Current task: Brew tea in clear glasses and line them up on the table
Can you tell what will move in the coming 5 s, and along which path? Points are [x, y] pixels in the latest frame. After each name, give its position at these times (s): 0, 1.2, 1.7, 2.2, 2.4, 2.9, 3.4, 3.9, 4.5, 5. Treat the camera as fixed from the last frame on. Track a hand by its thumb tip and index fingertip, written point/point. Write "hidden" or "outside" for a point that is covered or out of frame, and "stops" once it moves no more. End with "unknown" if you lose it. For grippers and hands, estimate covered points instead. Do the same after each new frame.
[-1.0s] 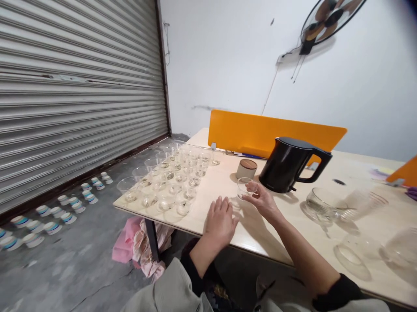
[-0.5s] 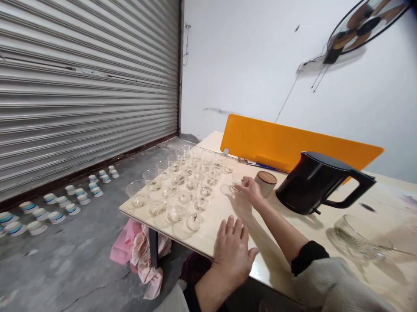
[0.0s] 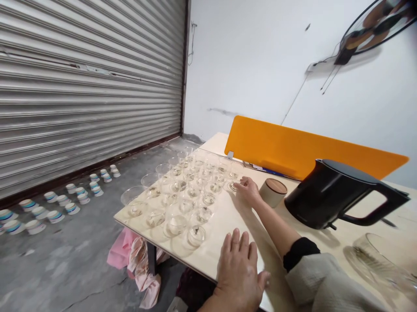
clear plastic cup: outside outside outside outside [374, 289] [277, 229] [275, 228] stops
left hand: [268, 271]/[255, 241] [266, 273]/[253, 244] [257, 273]/[250, 249] [256, 273]/[250, 249] [258, 273]/[251, 248] [260, 271]/[253, 246] stops
right hand: [235, 183]/[241, 181] [238, 202]/[246, 189] outside outside outside/[387, 311] [286, 233]/[282, 239] [282, 233]/[278, 237] [285, 229]/[279, 233] [287, 195]/[289, 183] [265, 185]/[272, 175]

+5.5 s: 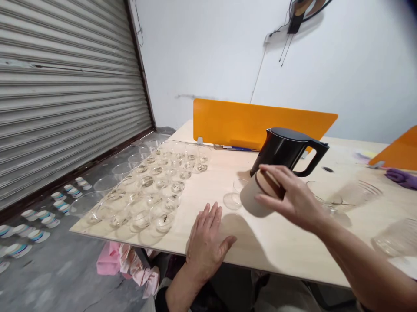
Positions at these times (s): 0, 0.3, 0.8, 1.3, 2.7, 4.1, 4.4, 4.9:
beige ceramic tea canister: [258, 196] [246, 227] [249, 229] [252, 229] stops
round wooden lid: [270, 184] [253, 221] [259, 215] [289, 223] [293, 226] stops
long golden spoon: [338, 204] [338, 204] [338, 204] [338, 204] [337, 212] [282, 215] [282, 201] [260, 184]
left hand: [234, 236]/[222, 207] [260, 252]/[237, 204] [263, 246]/[244, 206] [264, 249]/[244, 208] stops
right hand: [256, 193]/[257, 166] [244, 231]/[243, 201] [248, 218]/[247, 198] [278, 220]/[284, 207] [361, 229]/[353, 219] [302, 209]/[295, 213] [302, 196]/[297, 199] [268, 184]/[265, 186]

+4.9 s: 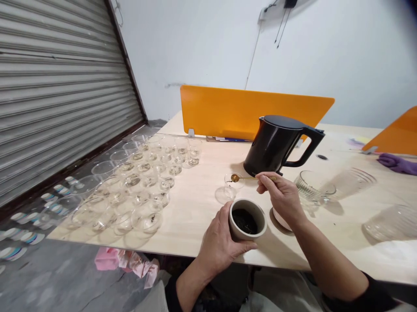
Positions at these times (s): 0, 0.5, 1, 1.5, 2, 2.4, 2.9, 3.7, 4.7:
beige ceramic tea canister: [246, 222] [246, 222] [244, 223] [243, 223] [245, 222] [239, 223] [243, 221] [231, 157] [231, 162]
round wooden lid: [283, 218] [283, 218] [283, 218] [287, 218] [275, 211] [242, 218] [250, 215] [235, 147] [234, 153]
long golden spoon: [251, 178] [291, 173] [320, 191] [327, 193] stops
left hand: [255, 244]/[236, 201] [256, 246]/[235, 202] [254, 243]/[234, 203] [255, 243]/[234, 202] [256, 245]/[235, 202] [255, 240]/[233, 201] [257, 246]/[234, 199] [254, 244]/[246, 220] [250, 240]/[246, 223]
right hand: [260, 176]/[257, 179] [309, 173]/[304, 174] [334, 183]/[330, 191] [294, 217]/[301, 201] [267, 218]/[269, 191] [238, 228]/[230, 198] [243, 232]/[239, 196] [226, 154]/[229, 140] [228, 164]/[226, 147]

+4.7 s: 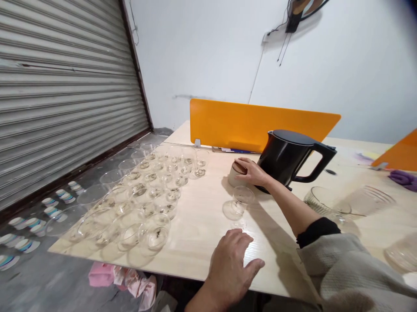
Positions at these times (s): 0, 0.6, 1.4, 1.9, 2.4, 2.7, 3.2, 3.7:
clear plastic cup: [242, 201] [242, 201] [250, 206] stops
black electric kettle: [285, 160] [285, 160] [285, 160] [285, 160] [285, 160] [285, 160] [285, 165] [293, 173]
left hand: [263, 263]/[257, 243] [247, 241]/[236, 215] [250, 230]/[240, 205] [247, 240]/[239, 215] [249, 242]/[243, 221] [250, 241]/[244, 221] [249, 241]/[246, 221] [250, 242]/[248, 222]
right hand: [235, 177]/[233, 160] [289, 223]/[281, 206] [259, 219]/[253, 198] [399, 253]/[392, 230] [387, 236]/[382, 227] [390, 211]/[386, 203] [314, 153]/[318, 156] [318, 163]/[326, 169]

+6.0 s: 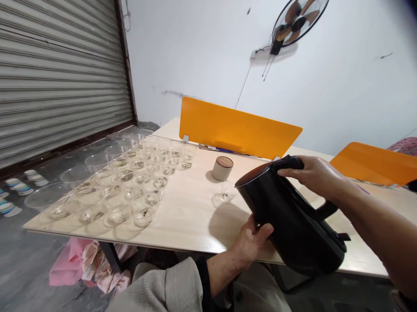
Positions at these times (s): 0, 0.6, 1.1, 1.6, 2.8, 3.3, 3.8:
black electric kettle: [291, 218] [288, 217] [287, 215] [287, 214] hidden hidden [264, 161]
left hand: [274, 225]/[269, 211] [270, 223]/[266, 210] [269, 223]/[266, 212] [275, 222]/[267, 205] [208, 210]/[206, 201] stops
right hand: [275, 170]/[285, 171] [270, 170]/[276, 171] [269, 170]/[276, 172] [292, 171]/[302, 174] unknown

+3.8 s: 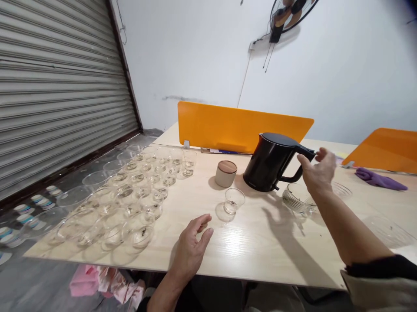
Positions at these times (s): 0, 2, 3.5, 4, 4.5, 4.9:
left hand: [210, 227]/[210, 215] [224, 225]/[223, 203] [220, 223]/[216, 207] [223, 228]/[216, 209] unknown

